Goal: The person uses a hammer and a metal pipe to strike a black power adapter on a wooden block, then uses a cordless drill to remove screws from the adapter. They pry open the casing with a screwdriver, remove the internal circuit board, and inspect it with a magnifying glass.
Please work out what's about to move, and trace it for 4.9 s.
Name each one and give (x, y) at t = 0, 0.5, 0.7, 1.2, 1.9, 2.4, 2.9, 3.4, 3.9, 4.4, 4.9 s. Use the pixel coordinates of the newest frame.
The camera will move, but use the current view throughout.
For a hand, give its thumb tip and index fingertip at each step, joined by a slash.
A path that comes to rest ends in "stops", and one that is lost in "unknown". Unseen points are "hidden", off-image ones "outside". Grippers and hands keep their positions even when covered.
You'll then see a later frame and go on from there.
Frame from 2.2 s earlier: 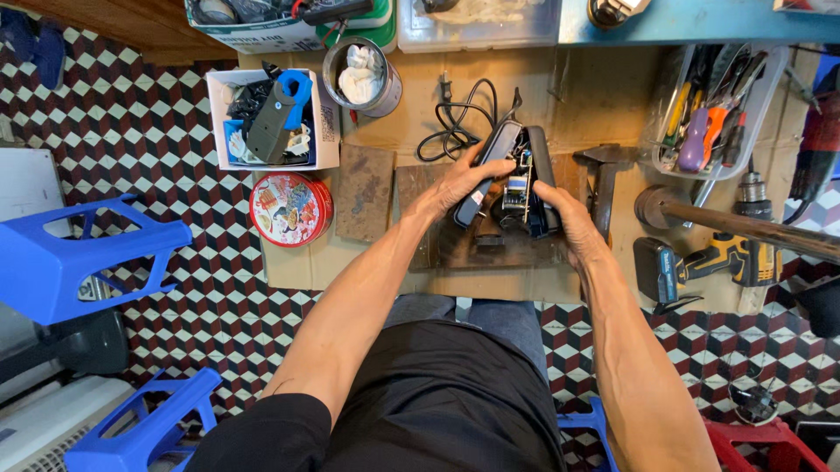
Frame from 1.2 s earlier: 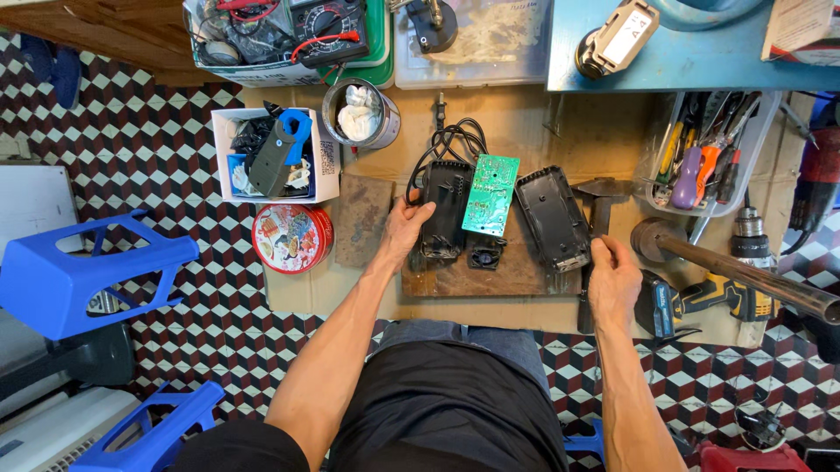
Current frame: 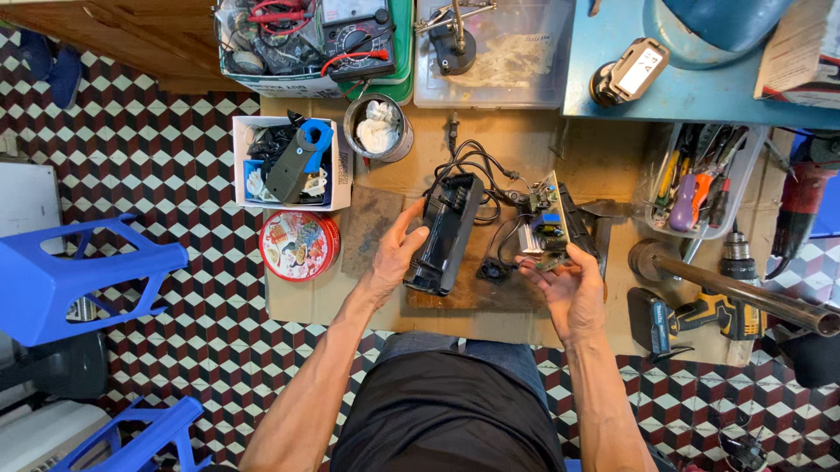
black adapter casing half: (444, 233) (478, 219) (474, 213) (457, 235) (446, 247) stops
green and yellow circuit board with cord: (546, 220) (580, 222) (583, 223) (584, 223) (563, 236) (571, 234) (567, 229) (569, 234) (570, 241) (561, 239) (559, 223)
left hand: (428, 228)/(424, 196) (452, 214)/(449, 176) (446, 209)/(439, 175) (435, 230)/(429, 204) (509, 214)/(518, 174) (531, 218)/(535, 189) (536, 217)/(531, 205) (557, 225)/(547, 215) (558, 239)/(552, 227) (540, 231)/(537, 209) (512, 211)/(517, 190)
right hand: (576, 247)/(543, 238) (620, 252)/(571, 229) (627, 253)/(574, 226) (629, 255)/(579, 227) (612, 266)/(560, 241) (615, 268)/(565, 245) (609, 268)/(573, 252) (608, 276)/(576, 254) (596, 274)/(572, 257) (588, 274)/(568, 250) (550, 271)/(590, 232)

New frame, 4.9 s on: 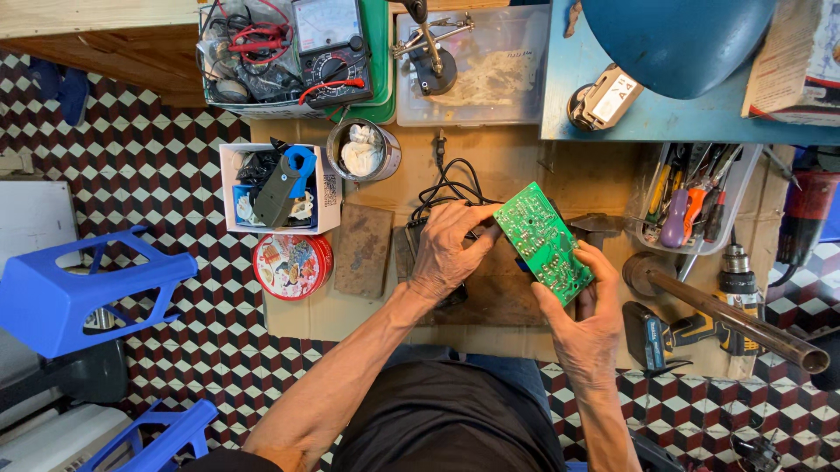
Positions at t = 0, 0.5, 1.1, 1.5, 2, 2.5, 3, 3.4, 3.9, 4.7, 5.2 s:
green and yellow circuit board with cord: (543, 244) (553, 220) (566, 175) (569, 165) (568, 156) (566, 158) (571, 164) (566, 161) (566, 163) (565, 203) (568, 213)
left hand: (497, 230)/(501, 209) (504, 198)/(515, 171) (526, 140)/(542, 121) (535, 122)/(545, 109) (523, 109)/(537, 97) (526, 118)/(538, 101) (537, 134)/(549, 105) (550, 128)/(560, 99) (550, 126)/(559, 104) unknown
right hand: (537, 291)/(577, 251) (537, 262)/(599, 226) (540, 223)/(615, 186) (544, 208)/(623, 174) (544, 197)/(628, 156) (541, 210)/(622, 166) (541, 214)/(620, 171) (535, 210)/(604, 174) (537, 212)/(603, 173) (608, 226)/(580, 226) (613, 237)/(569, 229)

